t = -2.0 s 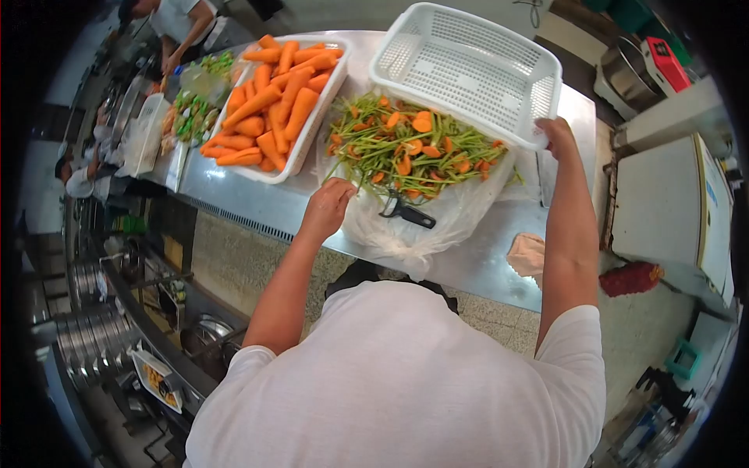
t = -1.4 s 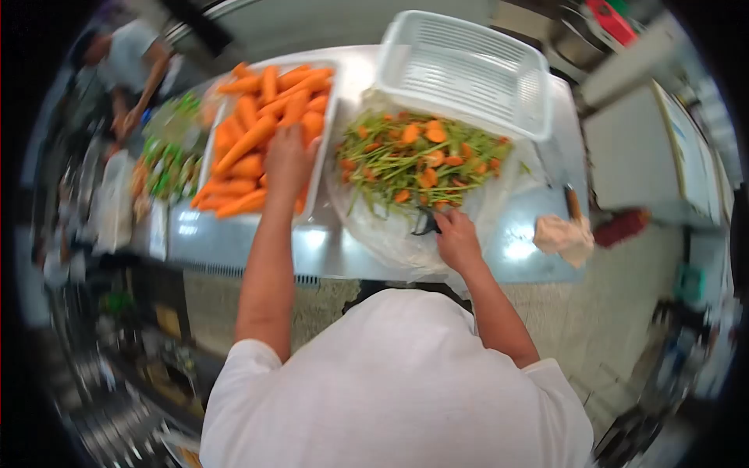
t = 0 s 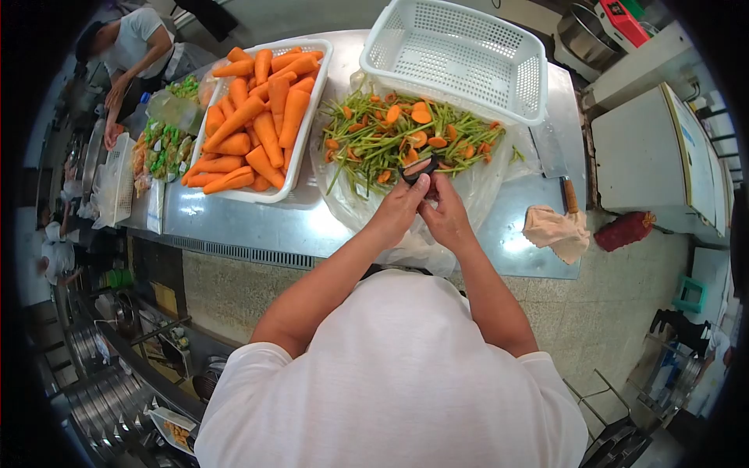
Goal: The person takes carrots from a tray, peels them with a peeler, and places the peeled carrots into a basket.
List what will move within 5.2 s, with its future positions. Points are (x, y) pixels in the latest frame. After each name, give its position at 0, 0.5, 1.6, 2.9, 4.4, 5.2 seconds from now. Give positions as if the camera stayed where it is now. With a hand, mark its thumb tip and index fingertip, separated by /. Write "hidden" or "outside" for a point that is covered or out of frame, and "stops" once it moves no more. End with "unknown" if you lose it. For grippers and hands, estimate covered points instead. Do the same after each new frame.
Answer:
black peeler: (419, 173) (406, 195) (396, 211) (392, 209) (380, 213) (384, 220)
left hand: (425, 174)/(434, 167) (374, 190)/(384, 178) (387, 217)/(389, 212) (386, 214)/(391, 203) (384, 224)/(377, 219) (384, 191)/(381, 215)
right hand: (416, 199)/(421, 177) (425, 208)/(419, 195) (397, 211)/(418, 217) (395, 208)/(395, 205) (385, 214)/(379, 215) (393, 212)/(383, 218)

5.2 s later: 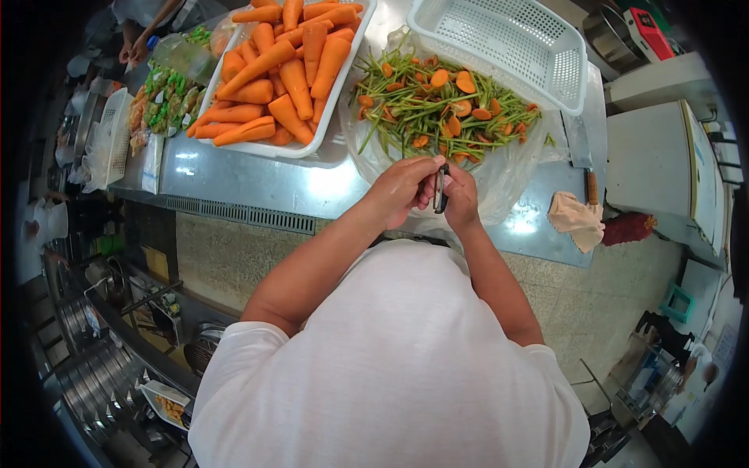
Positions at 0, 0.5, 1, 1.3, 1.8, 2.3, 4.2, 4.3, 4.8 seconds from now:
black peeler: (441, 187) (453, 177) (454, 177) (452, 176) (451, 174) (453, 181) (449, 192) stops
left hand: (438, 157)/(433, 181) (454, 194)/(446, 182) (457, 203)/(441, 187) (458, 199)/(440, 184) (451, 198)/(438, 183) (457, 205)/(443, 189) (453, 188)/(442, 187) stops
right hand: (443, 180)/(430, 185) (455, 168)/(446, 172) (455, 166)/(446, 174) (456, 167)/(443, 174) (472, 159)/(446, 160) (464, 161)/(452, 173) stops

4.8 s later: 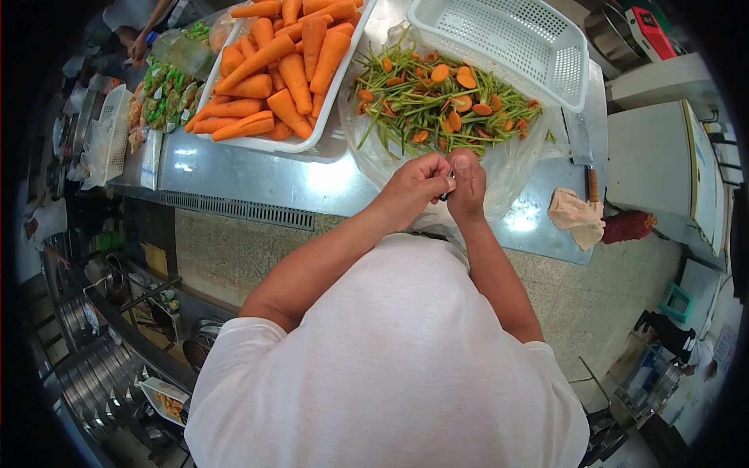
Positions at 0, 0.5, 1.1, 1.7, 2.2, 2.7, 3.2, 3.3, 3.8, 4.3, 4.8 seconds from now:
black peeler: (448, 187) (454, 163) (471, 159) (464, 169) (478, 166) (469, 164) (470, 161) (470, 160) (476, 157) (488, 155) (487, 156)
short thick carrot: (312, 43) (312, 43) (315, 31) (429, 171) (428, 163) (434, 170) (435, 165) (439, 164) (444, 159) (461, 164) (452, 169)
left hand: (453, 181)/(442, 182) (419, 132)/(417, 140) (351, 57)/(328, 33) (441, 157)/(442, 155) (434, 142)/(440, 143) (437, 146)/(446, 151) (437, 136)/(446, 140) (439, 134)/(446, 140) (447, 133)/(453, 142) (459, 137)/(462, 139) (440, 131)/(462, 143)
right hand: (461, 156)/(452, 170) (461, 157)/(446, 158) (477, 165)/(479, 160) (471, 155)/(477, 163) (484, 152)/(489, 160) (475, 145)/(482, 151) (477, 138)/(483, 147) (477, 137)/(483, 145) (483, 135)/(489, 143) (491, 137)/(494, 140) (490, 139)/(495, 137)

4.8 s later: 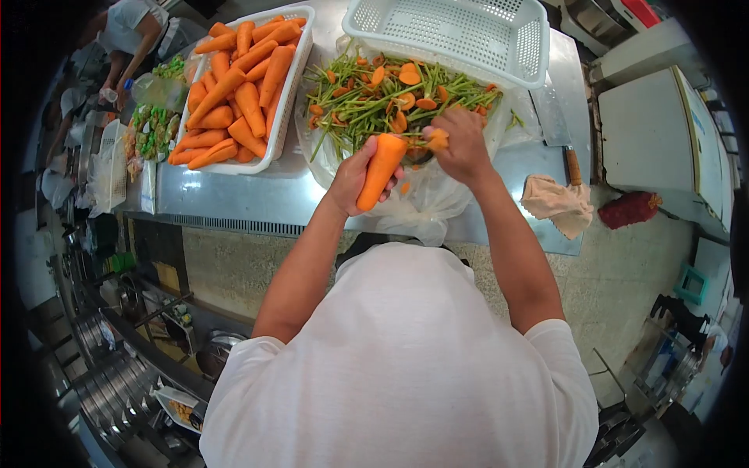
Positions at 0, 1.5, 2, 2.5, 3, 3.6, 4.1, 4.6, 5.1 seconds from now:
black peeler: (426, 151) (459, 151) (419, 172) (407, 125) (376, 171) (382, 169) (385, 171) (376, 175) (375, 178)
short thick carrot: (380, 171) (354, 118) (390, 143) (377, 157) (378, 151) (377, 151) (379, 151) (372, 152) (373, 154)
left hand: (368, 135)/(400, 142) (331, 127)/(369, 97) (381, 122)/(405, 127) (372, 133)/(393, 141) (369, 124)/(392, 123) (373, 126)/(394, 126) (373, 125)/(393, 127) (369, 125)/(389, 130) (372, 125)/(393, 121)
right hand: (426, 133)/(433, 130) (463, 142)/(475, 151) (411, 149)/(422, 151) (401, 115)/(421, 119) (367, 157)/(388, 153) (376, 151)/(396, 148) (376, 154)/(394, 149) (370, 151)/(389, 150) (367, 158)/(385, 152)

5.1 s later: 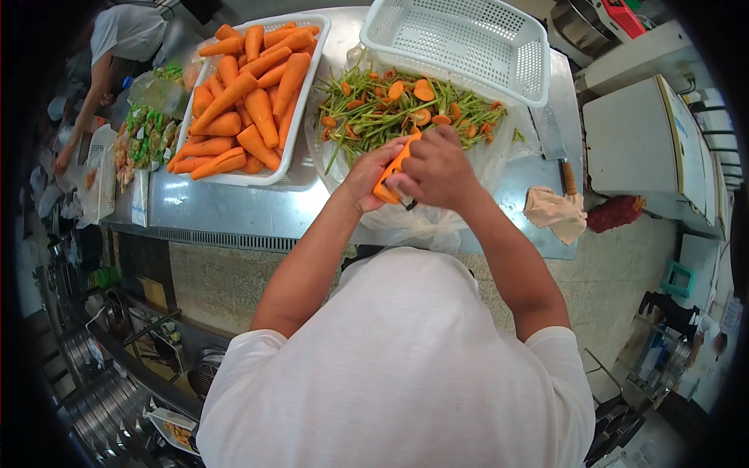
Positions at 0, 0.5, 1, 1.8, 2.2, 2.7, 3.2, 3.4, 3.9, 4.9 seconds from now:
black peeler: (404, 192) (405, 190) (406, 186) (439, 137) (463, 118) (449, 150) (467, 116) (398, 138) (197, 157) (151, 186)
short thick carrot: (396, 168) (395, 167) (394, 167) (397, 166) (398, 169) (400, 174) (373, 153) (346, 143) (266, 155) (244, 166)
left hand: (397, 139)/(415, 136) (398, 137)/(415, 141) (395, 135)/(413, 136) (398, 137)/(414, 139) (404, 137)/(422, 138) (421, 139)/(437, 140) (379, 112)/(409, 114) (307, 100)/(345, 97) (187, 124)/(211, 116) (163, 147)/(182, 134)
right hand: (397, 173)/(414, 167) (399, 164)/(419, 161) (401, 160)/(417, 156) (435, 129)/(452, 133) (453, 116)/(465, 124) (440, 139)/(454, 139) (459, 106)/(471, 118) (391, 115)/(412, 126) (192, 154)/(209, 150) (153, 184)/(156, 179)

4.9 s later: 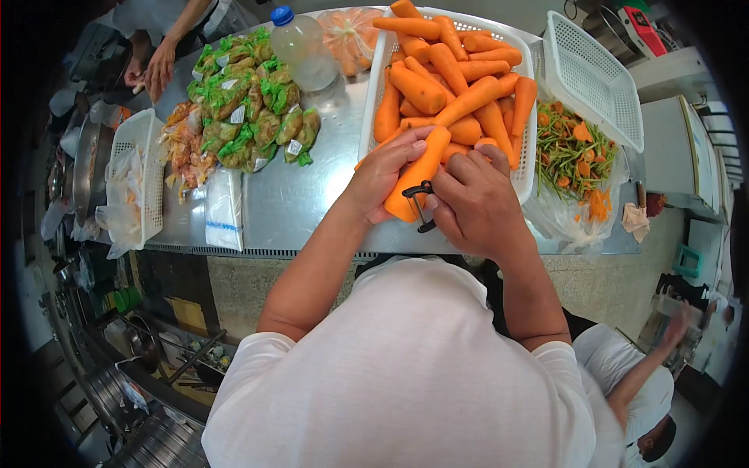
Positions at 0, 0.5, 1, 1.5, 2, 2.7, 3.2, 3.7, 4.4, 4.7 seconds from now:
black peeler: (423, 202) (468, 195) (594, 157) (689, 171) (622, 147) (606, 139) (608, 201) (603, 191) stops
short thick carrot: (418, 174) (434, 195) (487, 169) (532, 183) (570, 73) (610, 101) stops
long carrot: (468, 102) (468, 102) (468, 102) (468, 102) (468, 102) (475, 96) (582, 212) stops
left hand: (420, 143)/(442, 132) (449, 171)/(471, 164) (543, 161)/(548, 158) (594, 180)/(584, 164) (623, 99)/(606, 79) (493, 103)/(480, 78) (595, 190)/(586, 185) (604, 191)/(593, 189) (595, 183)/(587, 185) (603, 186)/(592, 186)
right hand: (432, 200)/(444, 194) (482, 190)/(491, 188) (591, 161)/(594, 165) (694, 169)/(695, 156) (631, 144)/(622, 130) (610, 136)/(603, 135) (615, 189)/(613, 196) (607, 180)/(605, 184) stops

